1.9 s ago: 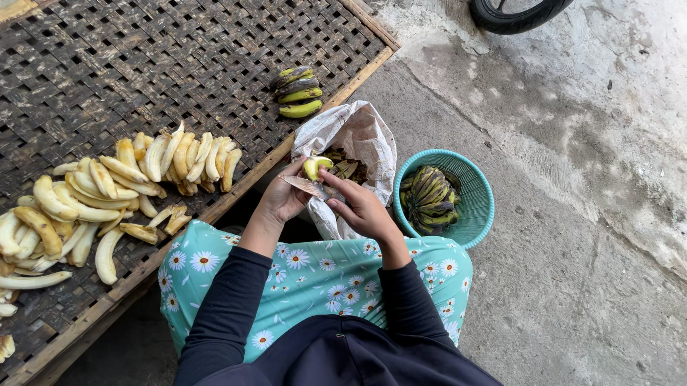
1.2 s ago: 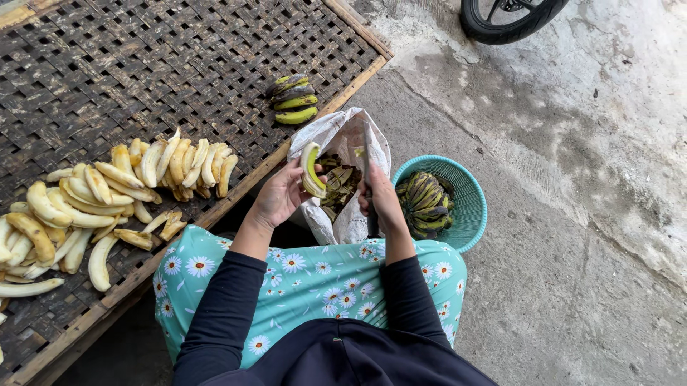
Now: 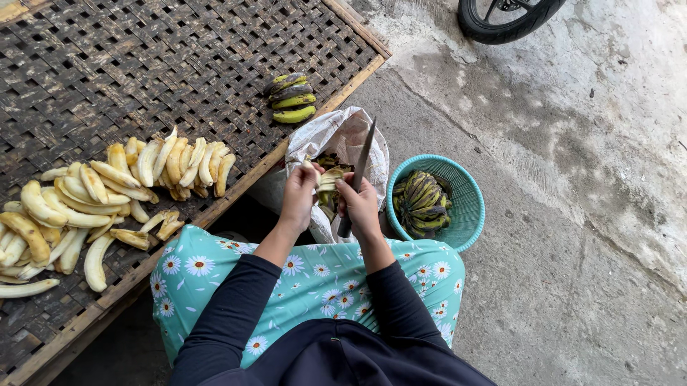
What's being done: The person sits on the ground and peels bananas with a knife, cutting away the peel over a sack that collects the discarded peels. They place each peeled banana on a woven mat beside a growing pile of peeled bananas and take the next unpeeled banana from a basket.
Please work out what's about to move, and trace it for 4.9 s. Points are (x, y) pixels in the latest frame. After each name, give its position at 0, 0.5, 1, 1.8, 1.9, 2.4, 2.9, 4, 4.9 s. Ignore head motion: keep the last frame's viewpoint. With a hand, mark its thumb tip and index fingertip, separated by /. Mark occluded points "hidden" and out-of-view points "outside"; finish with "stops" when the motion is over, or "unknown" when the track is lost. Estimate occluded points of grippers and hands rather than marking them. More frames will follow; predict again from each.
kitchen knife: (359, 173) (362, 177) (367, 181) (342, 177) (343, 168) (276, 121) (244, 245) (271, 231) (340, 205)
small banana: (313, 173) (289, 178) (288, 180) (284, 179) (282, 179) (203, 167) (250, 212) (265, 216) (178, 203)
small curved banana: hidden hidden hidden hidden hidden (255, 147) (239, 159) stops
left hand: (311, 166)/(317, 166) (285, 162)/(293, 164) (289, 175)/(290, 176) (286, 180)/(289, 166) (285, 177)/(287, 166) (192, 162)/(197, 155) (238, 201)/(253, 198) (258, 208)/(267, 203) (195, 202)/(191, 196)
right hand: (339, 181)/(340, 180) (347, 179)/(350, 181) (349, 186)/(351, 178) (329, 181)/(330, 180) (330, 182)/(332, 179) (257, 135)/(263, 133) (257, 254)/(252, 223) (275, 235)/(269, 210) (340, 217)/(354, 193)

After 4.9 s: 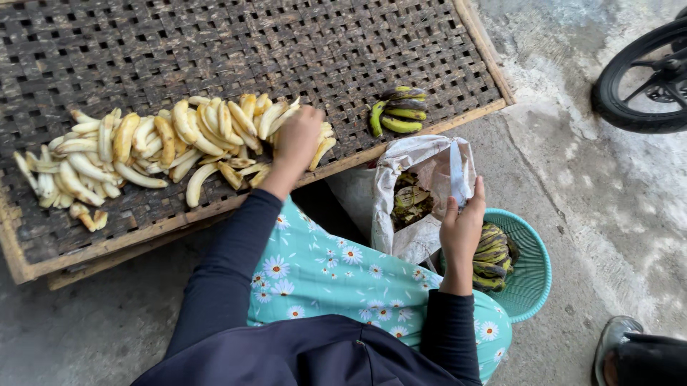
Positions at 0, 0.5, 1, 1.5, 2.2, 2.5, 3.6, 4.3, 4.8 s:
kitchen knife: (458, 186) (477, 195) (499, 215) (491, 219) (502, 214) (462, 211) (423, 211) (432, 212) (496, 206)
small curved banana: (376, 118) (388, 108) (460, 199) (453, 216) (425, 204) (416, 193) (415, 192) (430, 195) (346, 142)
left hand: (318, 122)/(317, 115) (388, 107)/(387, 98) (455, 202)/(469, 203) (447, 217)/(449, 217) (427, 196)/(434, 193) (415, 179)/(427, 181) (414, 182)/(427, 185) (426, 187)/(441, 185) (363, 158)/(360, 149)
right hand: (452, 199)/(482, 178) (471, 210)/(499, 191) (477, 221)/(478, 205) (467, 223)/(464, 220) (470, 219)/(471, 218) (461, 221)/(474, 198) (433, 228)/(435, 199) (437, 219)/(444, 191) (486, 219)/(523, 199)

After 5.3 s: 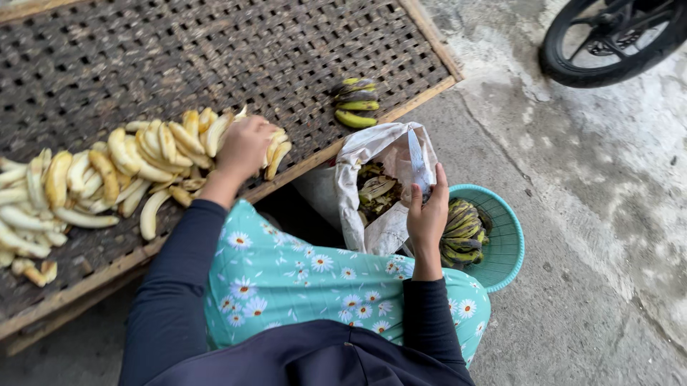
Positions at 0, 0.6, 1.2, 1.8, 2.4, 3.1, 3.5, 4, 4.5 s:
kitchen knife: (420, 172) (431, 189) (417, 221) (412, 195) (428, 208) (420, 198) (434, 204) (434, 204) (436, 196)
yellow-green banana: (354, 120) (368, 110) (388, 197) (387, 178) (403, 201) (387, 188) (404, 201) (392, 200) (403, 206)
left hand: (271, 140)/(276, 132) (367, 110)/(369, 102) (383, 201)/(397, 186) (386, 189)/(399, 178) (394, 207)/(412, 196) (382, 189)/(382, 174) (395, 202)/(403, 185) (387, 192)/(398, 183) (403, 205)/(400, 196)
right hand: (415, 186)/(440, 167) (411, 197)/(440, 177) (423, 224)/(424, 193) (413, 212)/(419, 185) (440, 208)/(419, 216) (401, 208)/(410, 192) (422, 201)/(421, 203) (425, 200)/(425, 200) (417, 200)/(413, 199)

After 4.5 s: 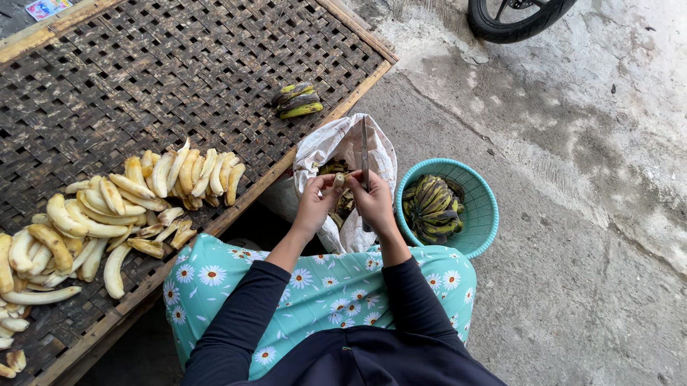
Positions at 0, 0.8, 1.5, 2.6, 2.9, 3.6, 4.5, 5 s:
kitchen knife: (365, 169) (358, 189) (406, 162) (286, 210) (289, 208) (300, 189) (376, 158) (398, 151)
yellow-green banana: (336, 187) (319, 177) (298, 160) (284, 191) (288, 192) (307, 194) hidden hidden
left hand: (340, 186)/(338, 179) (328, 180)/(319, 170) (279, 159)/(276, 153) (250, 162)/(266, 157) (257, 164)/(272, 164) (288, 173)/(301, 170) (257, 115)/(253, 101) (314, 90)/(313, 84)
right hand: (348, 177)/(346, 178) (339, 189)/(342, 177) (386, 166)/(388, 163) (301, 220)/(289, 195) (304, 218)/(293, 193) (316, 202)/(307, 181) (377, 173)/(389, 148) (397, 161)/(410, 138)

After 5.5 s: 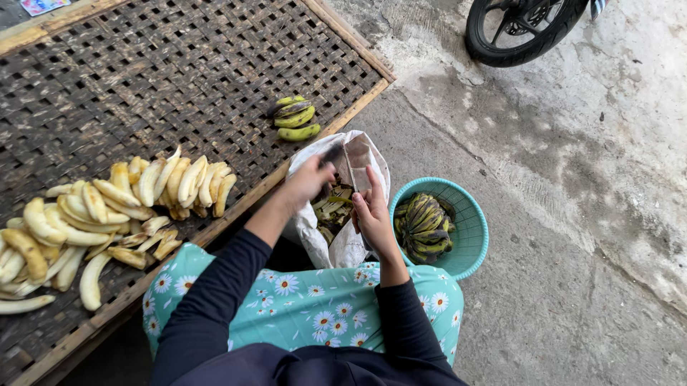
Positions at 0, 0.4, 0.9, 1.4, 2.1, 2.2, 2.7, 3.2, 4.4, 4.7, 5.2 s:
kitchen knife: (353, 182) (353, 204) (344, 210) (358, 208) (363, 208) (367, 210) (385, 198) (380, 205) (374, 212) (372, 219) (339, 229)
blackened banana: (331, 155) (332, 200) (334, 194) (337, 197) (342, 195) (346, 190) hidden hidden hidden hidden hidden
small yellow-green banana: hidden hidden hidden hidden hidden hidden (302, 109) (304, 117) (331, 196) (321, 187) (324, 197)
left hand: (333, 166)/(335, 164) (331, 215)/(327, 192) (335, 202)/(331, 188) (341, 201)/(339, 188) (346, 201)/(345, 186) (343, 198)/(341, 181) (319, 132)/(311, 121) (316, 121)/(311, 123) (345, 211)/(353, 201) (315, 188)/(319, 175) (309, 186)/(327, 188)
right hand: (356, 197)/(369, 169) (356, 201)/(347, 195) (342, 201)/(339, 189) (369, 193)/(354, 204) (372, 195)/(357, 208) (378, 197)/(362, 204) (395, 188)/(380, 185) (386, 199)/(382, 184) (382, 209)/(367, 217) (380, 205)/(370, 219) (343, 236)/(345, 201)

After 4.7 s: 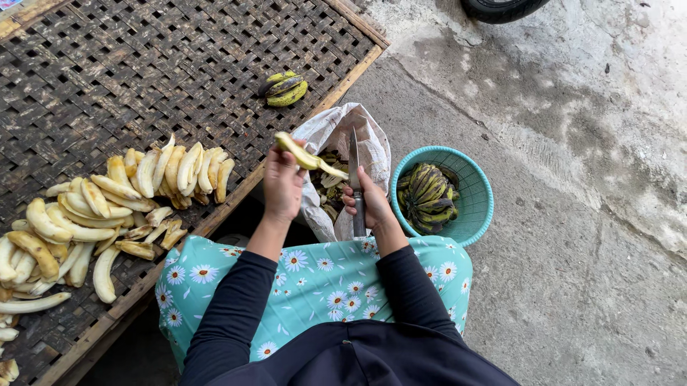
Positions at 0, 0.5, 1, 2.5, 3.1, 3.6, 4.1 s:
kitchen knife: (355, 182) (314, 190) (357, 193) (359, 176) (390, 165) (359, 174) (374, 164)
small yellow-green banana: (296, 151) (304, 163) (317, 172) (339, 179) (290, 159) (323, 170) (342, 177)
left hand: (290, 153)/(293, 140) (287, 153)/(307, 154) (308, 162)/(322, 164) (340, 184)/(338, 169) (274, 157)/(277, 153) (317, 167)/(307, 164) (334, 184)/(332, 161)
right hand: (362, 167)/(354, 182) (319, 197)/(317, 161) (352, 170)/(345, 152) (346, 172)/(344, 172) (373, 161)/(375, 158) (346, 172)/(353, 169) (361, 169)/(356, 161)

